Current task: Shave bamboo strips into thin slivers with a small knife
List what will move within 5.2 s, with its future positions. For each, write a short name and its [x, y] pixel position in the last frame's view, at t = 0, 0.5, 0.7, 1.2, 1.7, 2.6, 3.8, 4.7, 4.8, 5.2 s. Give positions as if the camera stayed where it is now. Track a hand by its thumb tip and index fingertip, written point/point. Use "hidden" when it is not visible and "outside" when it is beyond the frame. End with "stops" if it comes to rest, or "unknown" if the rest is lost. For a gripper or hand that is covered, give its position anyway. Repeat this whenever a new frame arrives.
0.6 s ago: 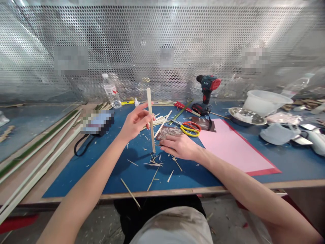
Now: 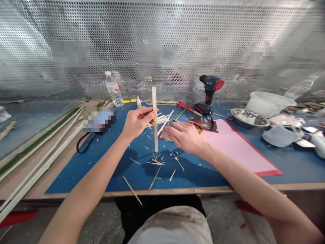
small knife blade: hidden [158, 123] [158, 122] [161, 125] [162, 126] [158, 141] [158, 148] [160, 134] stops
left hand: [158, 112]/[159, 111] [157, 113]/[159, 114] [157, 114]/[159, 115] [160, 115]/[162, 118] [162, 117]/[164, 118] [159, 115]/[160, 118] [159, 117]/[159, 123] [160, 119]/[157, 130] stops
right hand: [168, 134]/[166, 132] [161, 124]/[165, 127] [162, 124]/[166, 127] [164, 126]/[169, 131] [166, 129]/[169, 133] [161, 142]/[166, 143] [160, 148]/[166, 150] [164, 136]/[168, 139] stops

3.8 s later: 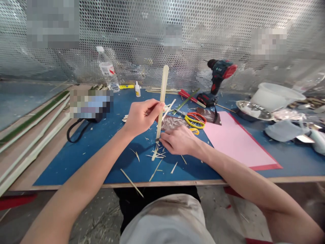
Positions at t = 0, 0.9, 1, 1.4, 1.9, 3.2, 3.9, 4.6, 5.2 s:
small knife blade: [159, 140] [163, 124] [163, 124] [162, 126] [160, 133] [159, 133] [160, 123] [159, 128] [159, 127]
left hand: [164, 105]/[162, 111] [165, 107]/[160, 119] stops
right hand: [162, 140]/[168, 141] [168, 126]/[171, 130] [168, 126]/[170, 130] [167, 129]/[170, 132] [163, 134]/[168, 136] [162, 133]/[166, 135] [164, 126]/[167, 129] [163, 130]/[166, 131] [163, 130]/[166, 131]

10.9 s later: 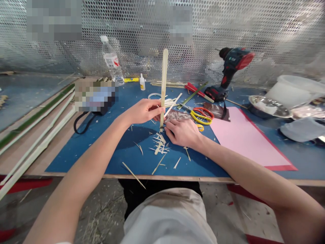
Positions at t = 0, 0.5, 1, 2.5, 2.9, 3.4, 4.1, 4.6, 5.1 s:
small knife blade: [163, 127] [163, 131] [164, 128] [164, 130] [163, 127] [163, 129] [164, 130] [163, 123] [165, 117]
right hand: [167, 128]/[171, 130] [168, 131]/[173, 133] [168, 129]/[172, 131] [168, 129]/[172, 130] [167, 128]/[170, 129] [166, 129]/[171, 130] [168, 130]/[172, 132] [168, 125]/[170, 126] [170, 120]/[173, 121]

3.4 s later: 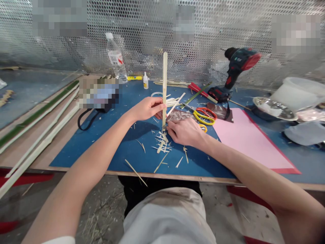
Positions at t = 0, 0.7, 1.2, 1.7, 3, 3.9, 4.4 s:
flat bamboo strip with a rounded end: [165, 92] [165, 92] [167, 91] [170, 91] stops
small knife blade: [166, 128] [166, 129] [166, 122] [168, 116] [167, 123] [167, 125] [169, 118]
right hand: [169, 128]/[173, 130] [171, 129]/[175, 131] [171, 124]/[173, 125] [173, 119]/[175, 120] [171, 126]/[174, 127] [171, 126]/[174, 127] [174, 120]/[177, 122]

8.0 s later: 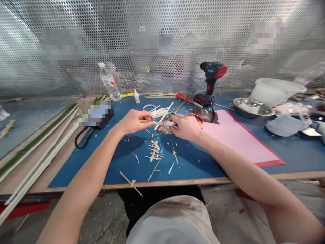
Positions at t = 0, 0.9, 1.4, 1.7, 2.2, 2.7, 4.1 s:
flat bamboo strip with a rounded end: [154, 123] [168, 99] [170, 103] stops
small knife blade: [170, 119] [170, 115] [172, 108] [171, 109] [170, 108] [169, 115] [171, 113]
left hand: [155, 125]/[154, 122] [174, 90]/[170, 96] [177, 94]/[173, 102] [177, 96]/[173, 105] [174, 94]/[172, 104] stops
right hand: [173, 126]/[172, 123] [171, 117]/[179, 121] [176, 110]/[179, 115] [174, 110]/[178, 115] [174, 109]/[177, 113] [173, 116]/[177, 121] [175, 114]/[179, 119]

